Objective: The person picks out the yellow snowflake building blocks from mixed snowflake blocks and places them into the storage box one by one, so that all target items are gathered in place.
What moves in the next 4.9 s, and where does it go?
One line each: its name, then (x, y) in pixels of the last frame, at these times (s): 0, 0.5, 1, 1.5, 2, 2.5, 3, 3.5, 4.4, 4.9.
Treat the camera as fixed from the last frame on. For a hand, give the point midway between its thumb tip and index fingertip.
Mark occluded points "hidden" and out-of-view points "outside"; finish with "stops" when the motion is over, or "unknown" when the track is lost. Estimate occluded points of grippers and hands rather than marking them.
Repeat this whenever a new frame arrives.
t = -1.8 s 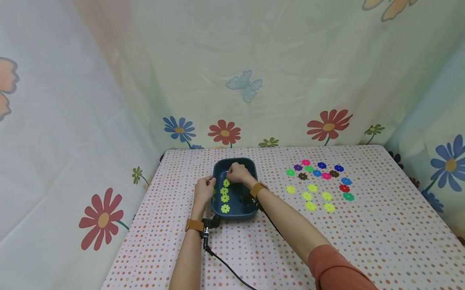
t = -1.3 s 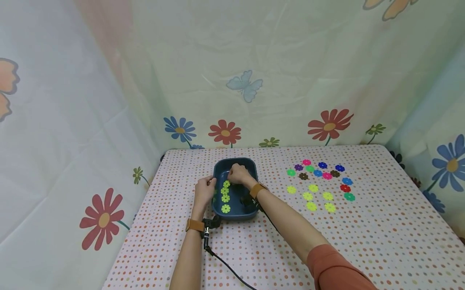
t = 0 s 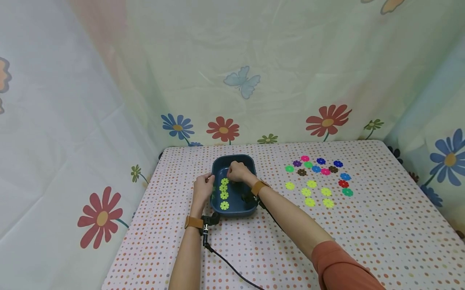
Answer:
yellow snowflake block: (312, 184) (312, 184) (312, 184) (312, 184) (312, 184) (312, 184) (312, 183) (313, 181) (271, 162) (239, 161)
right hand: (240, 178) (238, 176) (255, 164) (296, 161) (323, 174) (326, 181) (323, 184) (326, 179) (285, 160) (252, 159)

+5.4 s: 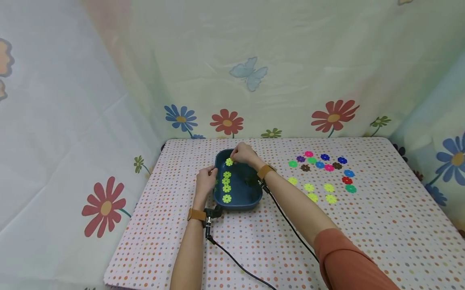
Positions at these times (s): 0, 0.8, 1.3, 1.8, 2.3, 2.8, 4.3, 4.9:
right hand: (242, 159) (243, 164) (244, 162) (243, 162) (243, 158) (267, 154) (345, 185) (342, 188)

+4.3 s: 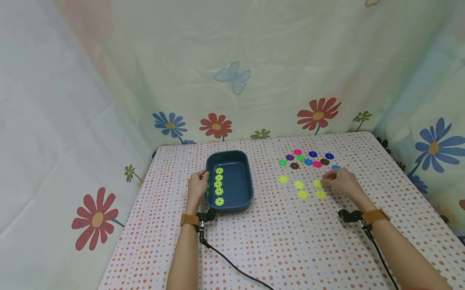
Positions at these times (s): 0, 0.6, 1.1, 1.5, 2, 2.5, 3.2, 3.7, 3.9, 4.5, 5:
yellow snowflake block: (318, 184) (317, 183) (318, 183) (311, 176) (278, 167) (247, 168) (230, 184) (232, 191) (230, 189) (233, 196) (234, 197)
right hand: (332, 180) (330, 183) (330, 179) (324, 173) (291, 164) (259, 165) (241, 181) (243, 187) (241, 185) (245, 190) (243, 190)

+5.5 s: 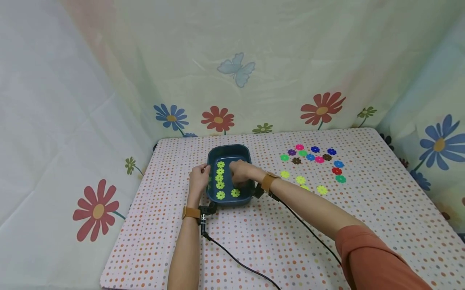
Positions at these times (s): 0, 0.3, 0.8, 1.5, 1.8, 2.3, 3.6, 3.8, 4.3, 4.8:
right hand: (247, 183) (247, 177) (265, 167) (307, 159) (323, 166) (335, 181) (337, 190) (337, 190) (334, 191) (333, 186)

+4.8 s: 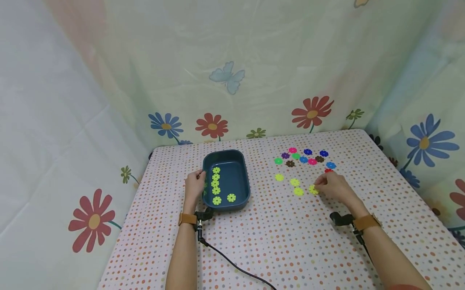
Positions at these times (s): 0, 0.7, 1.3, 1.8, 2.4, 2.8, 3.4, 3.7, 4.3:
yellow snowflake block: (314, 189) (281, 168) (248, 166) (232, 171) (229, 180) (229, 184) (230, 188) stops
right hand: (326, 187) (294, 165) (261, 163) (245, 168) (241, 177) (241, 178) (239, 175) stops

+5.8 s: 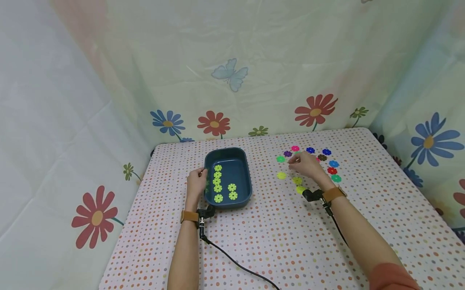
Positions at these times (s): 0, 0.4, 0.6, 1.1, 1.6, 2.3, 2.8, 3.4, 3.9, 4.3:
yellow snowflake block: (297, 180) (297, 180) (297, 180) (295, 180) (296, 179) (295, 175) (273, 167) (243, 164) (229, 170) (229, 174)
right hand: (299, 165) (311, 169) (311, 173) (308, 180) (308, 180) (308, 173) (286, 163) (255, 160) (242, 166) (244, 169)

